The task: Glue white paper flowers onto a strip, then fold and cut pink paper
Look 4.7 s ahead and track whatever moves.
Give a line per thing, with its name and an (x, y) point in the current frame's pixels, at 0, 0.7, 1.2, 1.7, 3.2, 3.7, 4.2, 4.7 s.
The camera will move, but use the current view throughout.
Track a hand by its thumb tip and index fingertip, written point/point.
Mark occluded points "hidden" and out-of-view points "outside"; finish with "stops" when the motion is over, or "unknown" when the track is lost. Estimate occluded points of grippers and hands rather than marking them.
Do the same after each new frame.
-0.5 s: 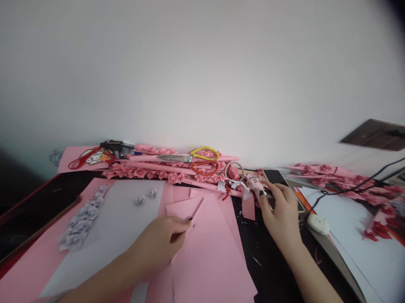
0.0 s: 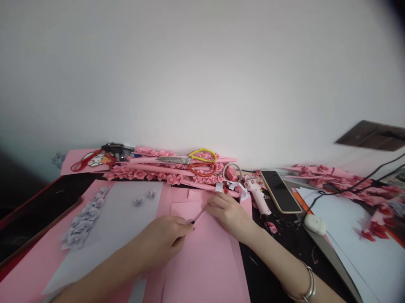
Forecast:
narrow folded pink paper strip: (192, 223) (194, 229) (196, 228) (197, 229) (192, 233) (201, 222) (206, 214) (203, 215)
left hand: (185, 233)/(193, 241) (185, 236)/(186, 247) (185, 243)/(189, 249) (189, 246)/(195, 246) (174, 245)/(184, 239) (186, 231)/(191, 228) (185, 212)/(189, 213) (182, 206)/(187, 210)
right hand: (212, 210)/(204, 209) (219, 221)/(214, 222) (212, 235)/(204, 229) (209, 241)/(200, 231) (218, 225)/(209, 214) (223, 220)/(217, 221) (227, 216)/(222, 212) (225, 222)/(218, 220)

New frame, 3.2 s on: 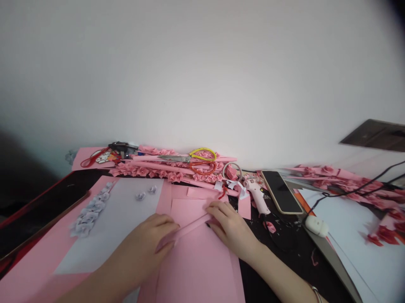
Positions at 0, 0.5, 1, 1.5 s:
narrow folded pink paper strip: (189, 228) (198, 218) (203, 210) (200, 211)
left hand: (171, 238)/(181, 233) (182, 225)/(188, 223) (183, 207)/(187, 209) (180, 201)/(185, 205)
right hand: (215, 221)/(207, 210) (219, 217)/(214, 217) (224, 213)/(219, 208) (221, 218)/(215, 216)

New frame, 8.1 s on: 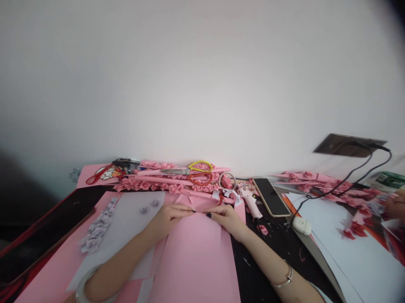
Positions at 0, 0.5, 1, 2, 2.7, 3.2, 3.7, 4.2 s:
left hand: (189, 215)/(198, 214) (187, 216)/(195, 210) (186, 216)/(194, 216) (185, 227)/(200, 224) (184, 229)/(198, 224) (184, 226)/(196, 222) (182, 239)/(199, 227) (180, 237)/(197, 223)
right hand: (208, 215)/(201, 211) (207, 215)/(200, 212) (207, 214)/(201, 217) (207, 226)/(198, 215) (208, 227)/(198, 219) (208, 229)/(199, 219) (208, 230)/(200, 219) (212, 227)/(201, 215)

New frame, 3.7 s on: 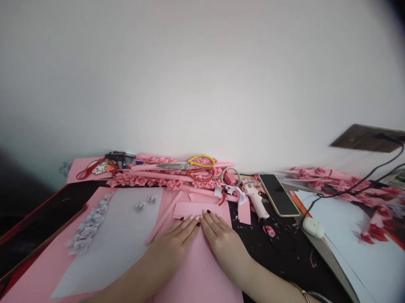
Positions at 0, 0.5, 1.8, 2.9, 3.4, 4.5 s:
pink paper sheet: (197, 259) (197, 260) (196, 260) (197, 263) (198, 267) (195, 282)
left hand: (181, 242)/(199, 228) (178, 239)/(197, 223) (177, 239)/(197, 223) (180, 217)/(183, 217) (187, 219)/(190, 221) (186, 227)/(192, 230)
right hand: (210, 232)/(200, 219) (214, 229)/(202, 215) (208, 232)/(199, 217) (217, 220)/(216, 222) (219, 222)/(215, 223) (214, 226)/(209, 227)

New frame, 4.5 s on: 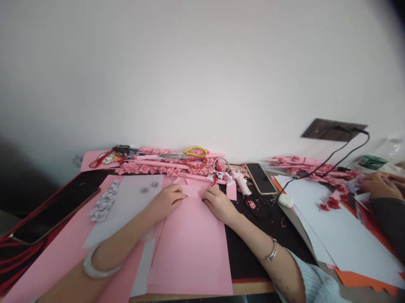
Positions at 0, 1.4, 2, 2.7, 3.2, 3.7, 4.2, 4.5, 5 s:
pink paper sheet: (191, 236) (192, 240) (191, 240) (192, 239) (193, 240) (193, 241) (194, 243) (194, 237) (194, 226)
left hand: (184, 198)/(189, 201) (183, 206)/(188, 207) (180, 204)/(179, 210) (180, 200)/(177, 208) (180, 202)/(180, 204) (179, 204)/(181, 211) (189, 210)/(186, 216) (183, 205)/(177, 214) (176, 201)/(174, 207)
right hand: (206, 198)/(202, 200) (206, 209)/(196, 200) (207, 213)/(208, 206) (207, 200)/(204, 200) (209, 203)/(204, 204) (204, 207)/(199, 209) (197, 214)/(194, 212) (210, 211)/(209, 214) (215, 204)/(213, 204)

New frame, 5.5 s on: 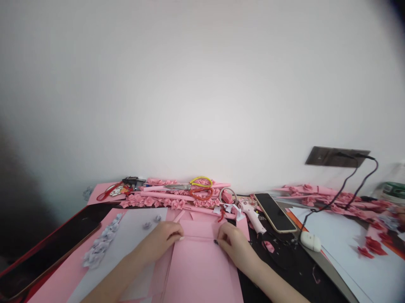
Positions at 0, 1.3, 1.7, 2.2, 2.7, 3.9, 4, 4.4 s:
pink paper sheet: (200, 271) (199, 266) (199, 266) (199, 273) (199, 288) (198, 293) (198, 291) (198, 295)
left hand: (180, 234)/(182, 242) (186, 238)/(184, 239) (185, 237)/(184, 237) (188, 240)/(192, 248) (180, 254)/(187, 259) (181, 243)/(182, 246) (181, 242)/(181, 247) (184, 257)/(177, 270)
right hand: (223, 240)/(222, 243) (214, 238)/(220, 240) (213, 242)/(215, 235) (214, 240)/(208, 244) (215, 252)/(209, 251) (219, 245)/(217, 244) (219, 245)/(217, 244) (211, 261)/(209, 253)

